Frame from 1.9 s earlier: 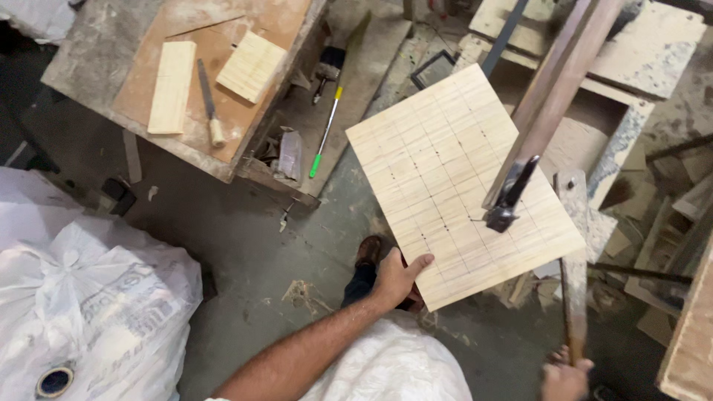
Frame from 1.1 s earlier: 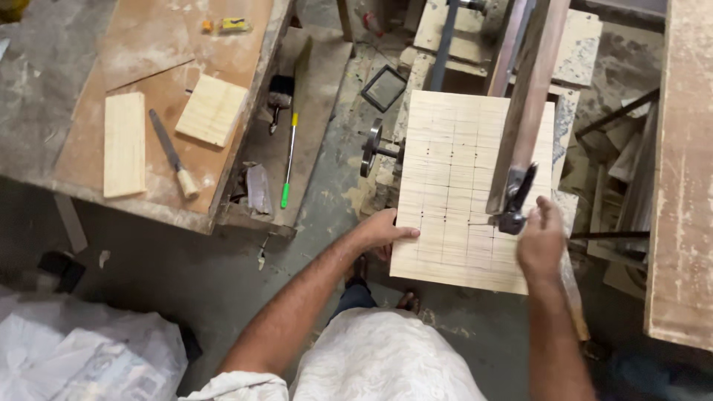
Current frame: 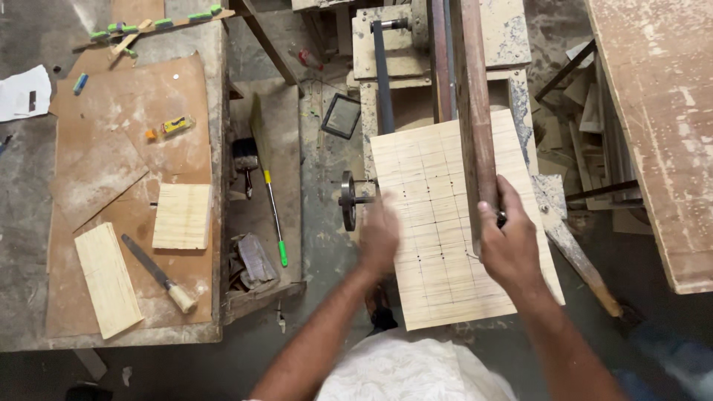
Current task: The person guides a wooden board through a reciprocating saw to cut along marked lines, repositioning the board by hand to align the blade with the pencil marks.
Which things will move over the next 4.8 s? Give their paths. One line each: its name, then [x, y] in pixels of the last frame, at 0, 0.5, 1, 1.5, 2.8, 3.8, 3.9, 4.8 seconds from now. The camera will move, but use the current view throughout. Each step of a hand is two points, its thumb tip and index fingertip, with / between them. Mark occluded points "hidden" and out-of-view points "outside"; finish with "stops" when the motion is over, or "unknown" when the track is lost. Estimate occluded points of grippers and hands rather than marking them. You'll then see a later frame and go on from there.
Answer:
wooden board with pencil grid: [467, 217] [467, 217] [467, 217] [465, 207] [489, 207] stops
black blade tension lever: [498, 216] [495, 276] [487, 275] [489, 211] [489, 211] [489, 211] [489, 211] [488, 266]
left hand: [389, 220]/[389, 205] [478, 268]/[489, 252] [458, 253]/[460, 229] [414, 232]/[393, 207] [438, 253]/[449, 238] [463, 251]/[465, 243] [463, 253]/[466, 245] [470, 251]/[472, 244]
right hand: [485, 204]/[502, 179] [483, 284]/[469, 270] [474, 247]/[534, 209] [523, 247]/[533, 258] [547, 268]/[541, 281] [546, 197]/[539, 180] [478, 193]/[509, 163] [519, 242]/[492, 216]

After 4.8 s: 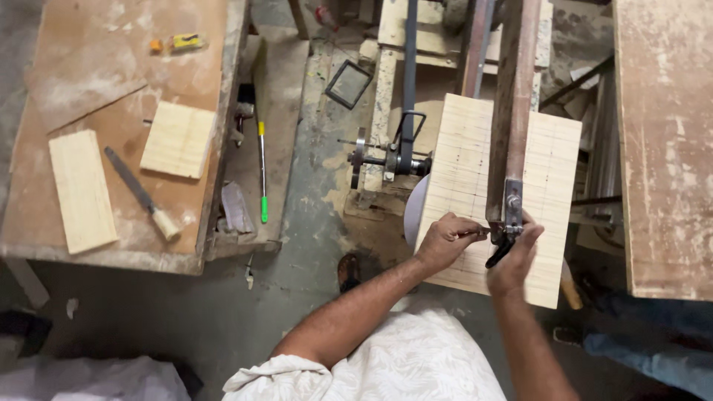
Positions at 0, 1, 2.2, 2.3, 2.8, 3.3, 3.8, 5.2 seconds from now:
wooden board with pencil grid: [499, 198] [505, 183] [504, 184] [503, 183] [506, 178] [506, 174] [504, 172] [500, 162]
long paint-speckled wooden lever: [567, 281] [555, 250] [569, 282] [569, 282] [569, 282] hidden hidden hidden
black blade tension lever: [500, 251] [517, 184] stops
left hand: [481, 237]/[483, 231] [459, 240]/[443, 207] [462, 237]/[443, 202] [462, 237]/[442, 202] [460, 231]/[445, 200] [457, 227]/[444, 197] [455, 224]/[442, 194] [450, 217]/[439, 188]
right hand: [542, 229]/[512, 207] [539, 271]/[557, 273] [510, 246]/[531, 214] [510, 246]/[529, 214] [512, 240]/[531, 210] [510, 240]/[528, 210] [514, 229]/[532, 204] [511, 221]/[527, 198]

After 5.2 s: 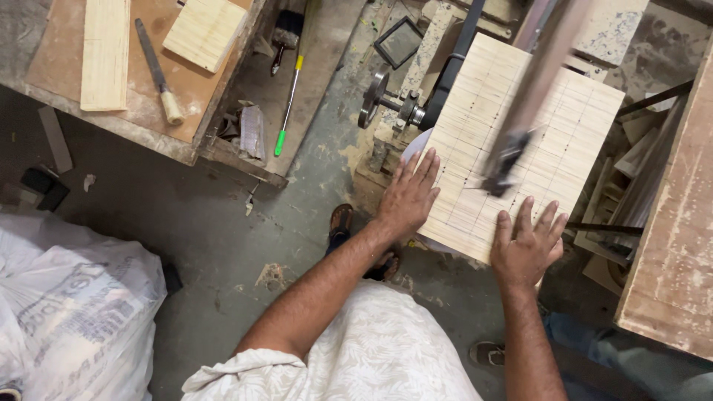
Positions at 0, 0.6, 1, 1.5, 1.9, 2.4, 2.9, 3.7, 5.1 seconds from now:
wooden board with pencil grid: [515, 156] [515, 157] [513, 156] [511, 148] [509, 146] [509, 145] [509, 144] [507, 158] [513, 184]
left hand: [438, 191]/[436, 157] [438, 189]/[437, 156] [437, 185]/[436, 153] [438, 182]/[435, 148] [438, 182]/[435, 149] [437, 178]/[435, 146] [438, 176]/[437, 143] [434, 190]/[432, 158] [431, 190]/[443, 159]
right hand: [502, 216]/[529, 199] [502, 214]/[529, 197] [502, 212]/[530, 196] [503, 207]/[529, 191] [503, 204]/[529, 186] [502, 202]/[528, 187] [503, 203]/[528, 187] [496, 218]/[522, 201] [471, 249]/[507, 231]

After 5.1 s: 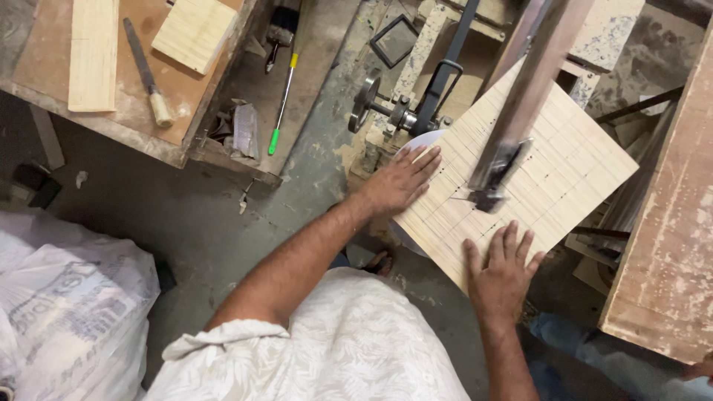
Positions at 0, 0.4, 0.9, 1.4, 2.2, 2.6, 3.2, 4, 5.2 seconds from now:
wooden board with pencil grid: [509, 180] [516, 193] [499, 238] [502, 237] [496, 236] [497, 230] [497, 228] [503, 222] [498, 215]
left hand: [428, 187]/[440, 156] [436, 180]/[457, 153] [456, 167]/[470, 138] [464, 159]/[470, 130] [464, 153]/[470, 125] [464, 150]/[469, 121] [464, 145]/[469, 117] [465, 143]/[470, 113] [436, 149]/[430, 121]
right hand: [467, 245]/[504, 228] [457, 257]/[493, 242] [404, 286]/[440, 261] [438, 324]/[468, 263] [465, 311]/[460, 258] [464, 306]/[460, 253] [463, 303]/[461, 249] [467, 299]/[462, 247] [488, 296]/[482, 245]

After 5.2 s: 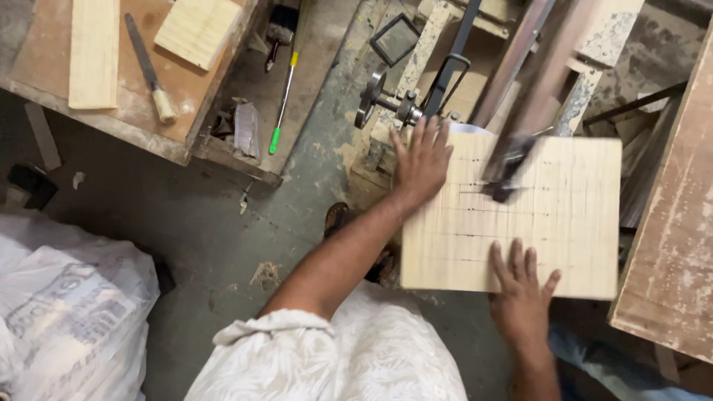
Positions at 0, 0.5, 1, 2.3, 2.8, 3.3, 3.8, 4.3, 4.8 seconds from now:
wooden board with pencil grid: [510, 214] [516, 157] [430, 163] [419, 138] [416, 141] [417, 140] [416, 133] stops
left hand: [448, 147]/[441, 118] [432, 214]/[408, 169] [455, 308]/[471, 276] [426, 192]/[429, 157] [425, 193]/[426, 158] [426, 190]/[426, 155] [425, 186]/[429, 151] stops
right hand: [499, 294]/[494, 244] [467, 213]/[507, 189] [476, 199]/[497, 173] [473, 203]/[479, 189] [474, 198]/[480, 187] [474, 198]/[478, 183] [476, 191]/[479, 181] [479, 194]/[483, 183] [481, 190]/[518, 172]

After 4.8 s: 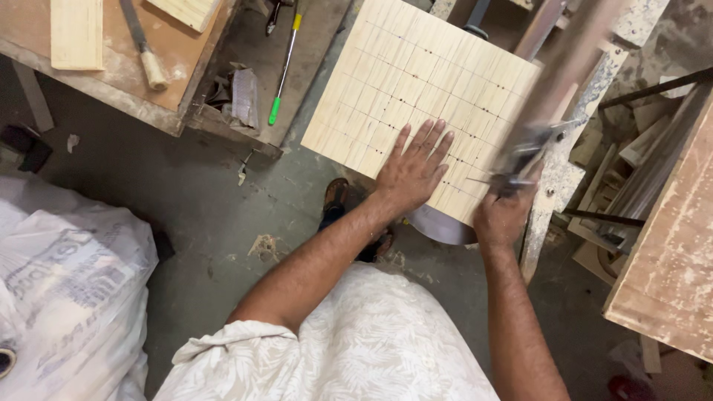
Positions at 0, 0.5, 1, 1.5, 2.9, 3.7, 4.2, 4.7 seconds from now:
wooden board with pencil grid: [439, 115] [441, 115] [440, 114] [436, 128] [540, 182] [550, 164] [539, 121] [539, 121]
metal handwheel: hidden hidden hidden hidden [386, 82] [386, 82] [362, 97] [401, 59]
black blade tension lever: [529, 153] [529, 153] [529, 153] [529, 153] [529, 153] [529, 153] [529, 153] [565, 144]
right hand: [502, 182]/[544, 164] [498, 182]/[535, 155] [500, 185]/[539, 157] [489, 196]/[492, 184] [467, 294]/[474, 281] [592, 308]/[568, 317] [587, 180]/[547, 165] [549, 136]/[571, 126]

